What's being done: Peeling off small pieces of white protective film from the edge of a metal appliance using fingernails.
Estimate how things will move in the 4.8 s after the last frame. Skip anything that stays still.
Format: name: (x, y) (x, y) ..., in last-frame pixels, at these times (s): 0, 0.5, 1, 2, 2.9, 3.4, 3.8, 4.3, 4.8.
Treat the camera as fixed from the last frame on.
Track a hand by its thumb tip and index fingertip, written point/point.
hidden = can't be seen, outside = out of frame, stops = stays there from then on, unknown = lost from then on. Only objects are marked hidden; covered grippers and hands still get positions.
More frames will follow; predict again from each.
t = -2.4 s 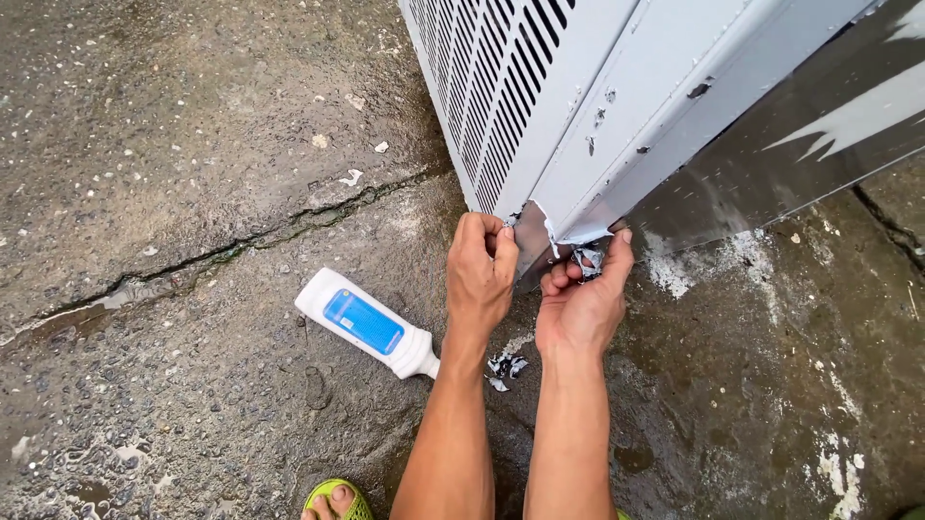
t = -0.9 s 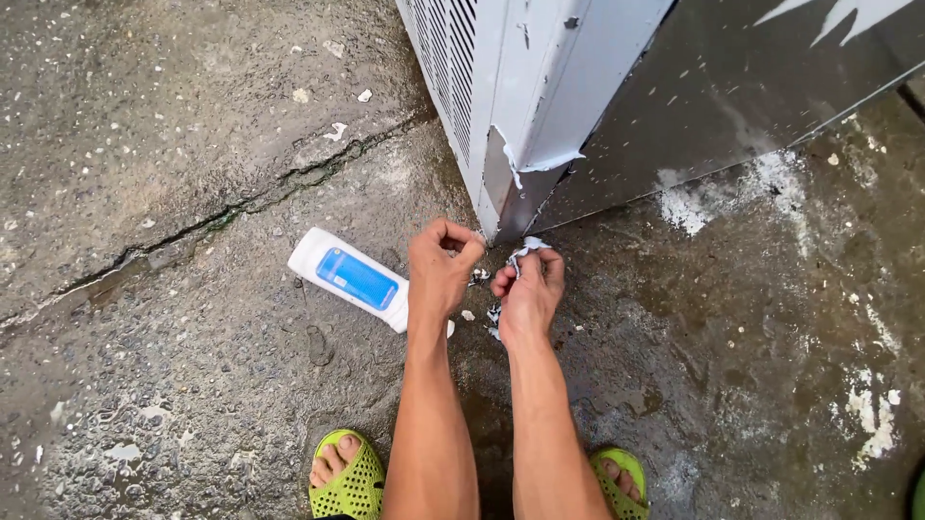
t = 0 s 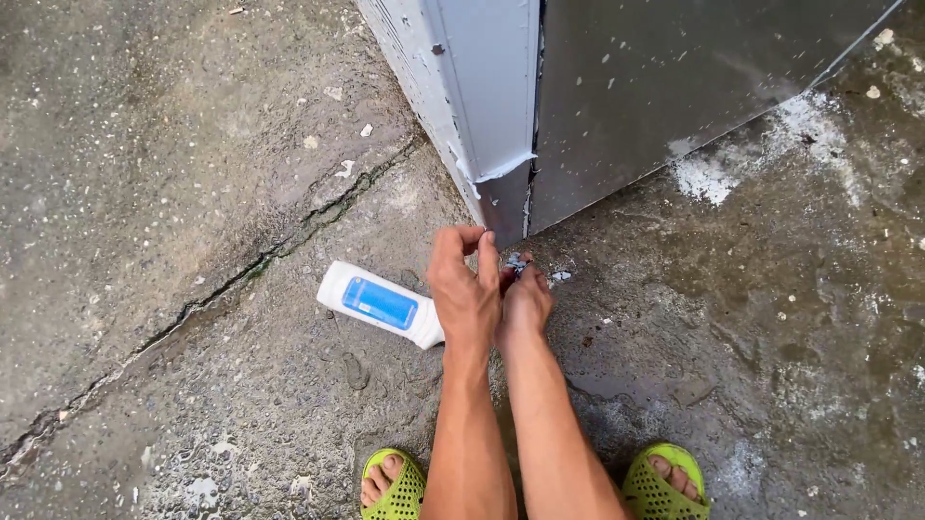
crumpled wad of white film scraps: (515, 264) (512, 268) (508, 266) (472, 244) (456, 237) hidden hidden hidden (473, 257)
left hand: (486, 235)/(487, 236) (476, 248)/(457, 231) (474, 242)/(453, 218) (487, 242)/(475, 235) (467, 226)/(452, 197) (462, 226)/(463, 222) (483, 234)/(468, 221) (458, 216)/(458, 221) (484, 235)/(461, 216)
right hand: (529, 266)/(520, 272) (524, 269)/(516, 263) (505, 248)/(508, 264) (485, 240)/(470, 243) (483, 238)/(473, 239) (482, 234)/(474, 231) (482, 232)/(471, 228) (482, 233)/(470, 233) (484, 231)/(475, 236)

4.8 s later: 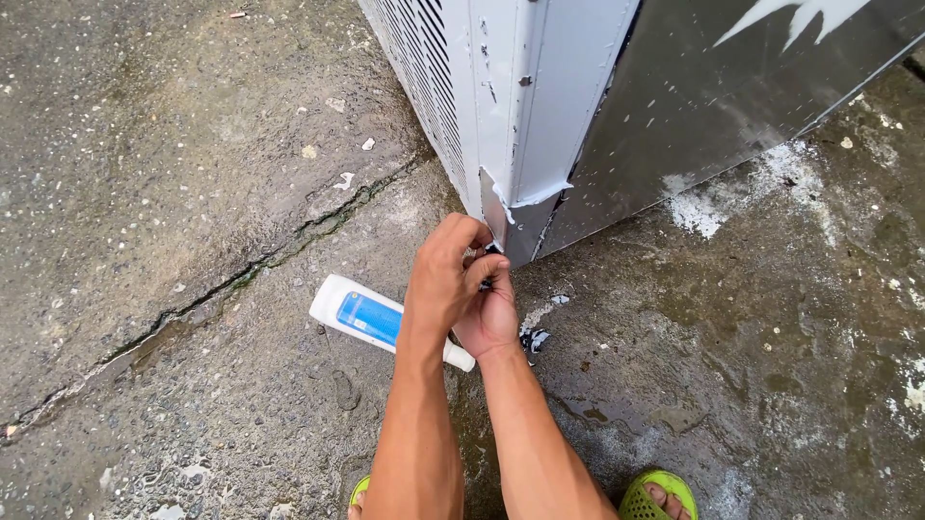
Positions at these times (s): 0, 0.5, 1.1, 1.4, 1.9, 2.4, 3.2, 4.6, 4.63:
left hand: (512, 261)/(490, 240) (486, 235)/(483, 246) (507, 258)/(490, 248) (470, 229)/(452, 224) (482, 244)/(479, 252) (483, 257)/(470, 229) (464, 234)/(463, 238) (477, 242)/(471, 243) (487, 245)/(479, 244)
right hand: (499, 254)/(490, 258) (489, 260)/(481, 268) (494, 257)/(483, 256) (487, 257)/(482, 258) (487, 256)/(475, 261) (486, 257)/(474, 259) (486, 260)/(475, 269) (490, 244)/(472, 246) (491, 246)/(472, 248)

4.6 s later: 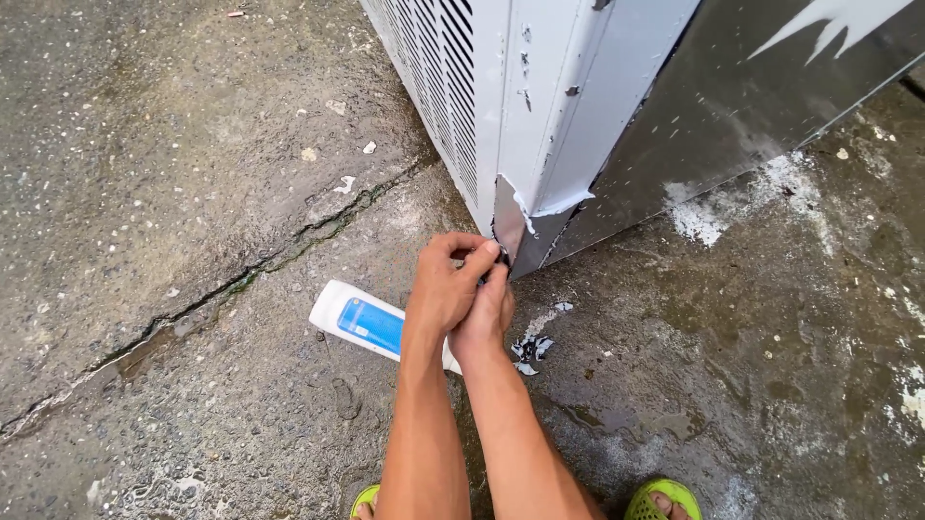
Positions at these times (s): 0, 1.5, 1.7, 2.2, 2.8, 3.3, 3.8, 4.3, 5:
crumpled wad of white film scraps: hidden (485, 287) (485, 295) (486, 297) (487, 299) (488, 295) (495, 297) (494, 302) (494, 315)
left hand: (496, 251)/(487, 249) (473, 265)/(465, 265) (499, 263)/(486, 259) (487, 259)/(483, 264) (493, 246)/(484, 259) (481, 252)/(476, 267) (473, 240)/(475, 259) (477, 265)/(477, 278) (490, 281)/(492, 288)
right hand: (498, 252)/(478, 254) (499, 264)/(482, 263) (491, 265)/(484, 267) (487, 264)/(470, 282) (487, 266)/(482, 274) (495, 261)/(480, 271) (493, 265)/(493, 284) (484, 280)/(485, 293) (480, 300)/(476, 310)

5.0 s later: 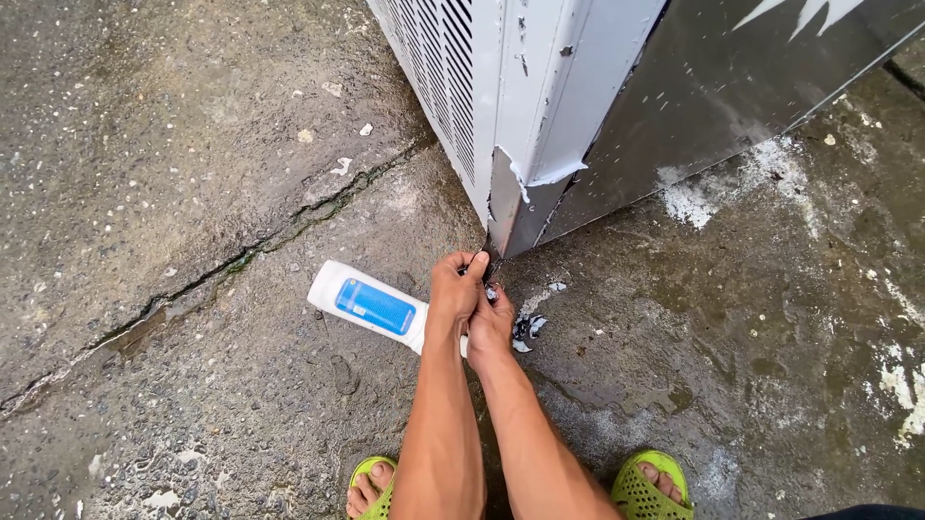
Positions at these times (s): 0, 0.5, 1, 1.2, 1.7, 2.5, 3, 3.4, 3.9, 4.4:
left hand: (486, 259)/(488, 266) (486, 242)/(482, 242) (477, 277)/(477, 281) (471, 261)/(470, 256) (482, 228)/(484, 230) (485, 208)/(486, 215) (490, 219)/(457, 196) (487, 209)/(478, 188) (489, 217)/(484, 213) (473, 207)/(475, 211)
right hand: (476, 278)/(472, 288) (479, 273)/(474, 287) (491, 282)/(490, 294) (500, 284)/(502, 290) (514, 282)/(514, 285) stops

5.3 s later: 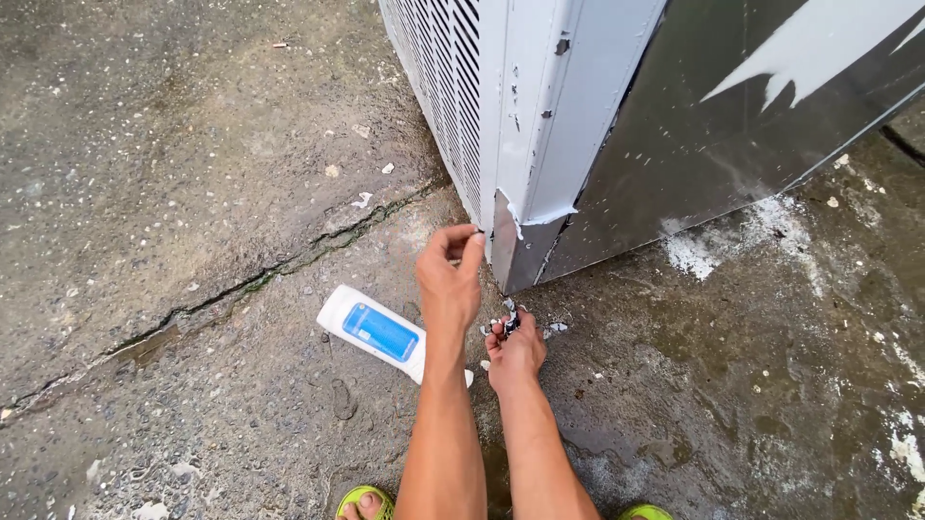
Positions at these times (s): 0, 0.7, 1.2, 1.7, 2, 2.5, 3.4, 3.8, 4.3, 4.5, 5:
crumpled wad of white film scraps: (509, 324) (540, 320) (588, 265) (639, 249) (616, 282) (605, 259) (590, 260) (584, 265) (598, 258) (621, 245) (660, 246)
left hand: (478, 234)/(477, 230) (452, 186)/(455, 194) (533, 241)/(528, 238) (554, 244)/(543, 233) (570, 241)/(571, 232) (568, 231)/(579, 236) (570, 239)/(577, 244) (566, 229)/(584, 228) (587, 206)/(596, 209) (609, 190)/(612, 188) (573, 218)/(520, 184)
right hand: (521, 311)/(520, 317) (559, 311)/(542, 318) (598, 241)/(591, 253) (658, 218)/(645, 239) (619, 229)/(625, 261) (590, 213)/(578, 242) (570, 228)/(567, 244) (578, 227)/(574, 239) (601, 214)/(590, 227) (634, 198)/(620, 210) (693, 180)/(677, 200)

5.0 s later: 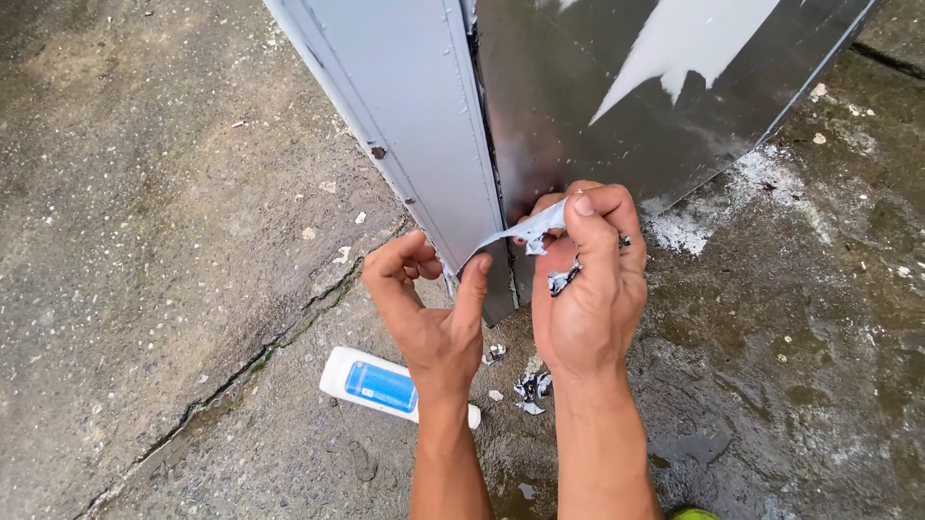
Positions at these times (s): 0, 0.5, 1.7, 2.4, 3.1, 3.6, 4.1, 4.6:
crumpled wad of white film scraps: (565, 274) (587, 269) (637, 255) (515, 305) (536, 299) (441, 325) hidden hidden
left hand: (485, 253)/(417, 234) (484, 254)/(410, 237) (467, 280)/(426, 256) (342, 260)/(368, 278) (414, 258)/(413, 268) (387, 291)/(392, 305) unknown
right hand: (582, 197)/(573, 220) (551, 255)/(572, 277) (692, 215)/(645, 257) (494, 258)/(506, 301) (512, 255)/(503, 268) (441, 269)/(423, 263) (474, 99)/(443, 117) (482, 263)/(467, 261)

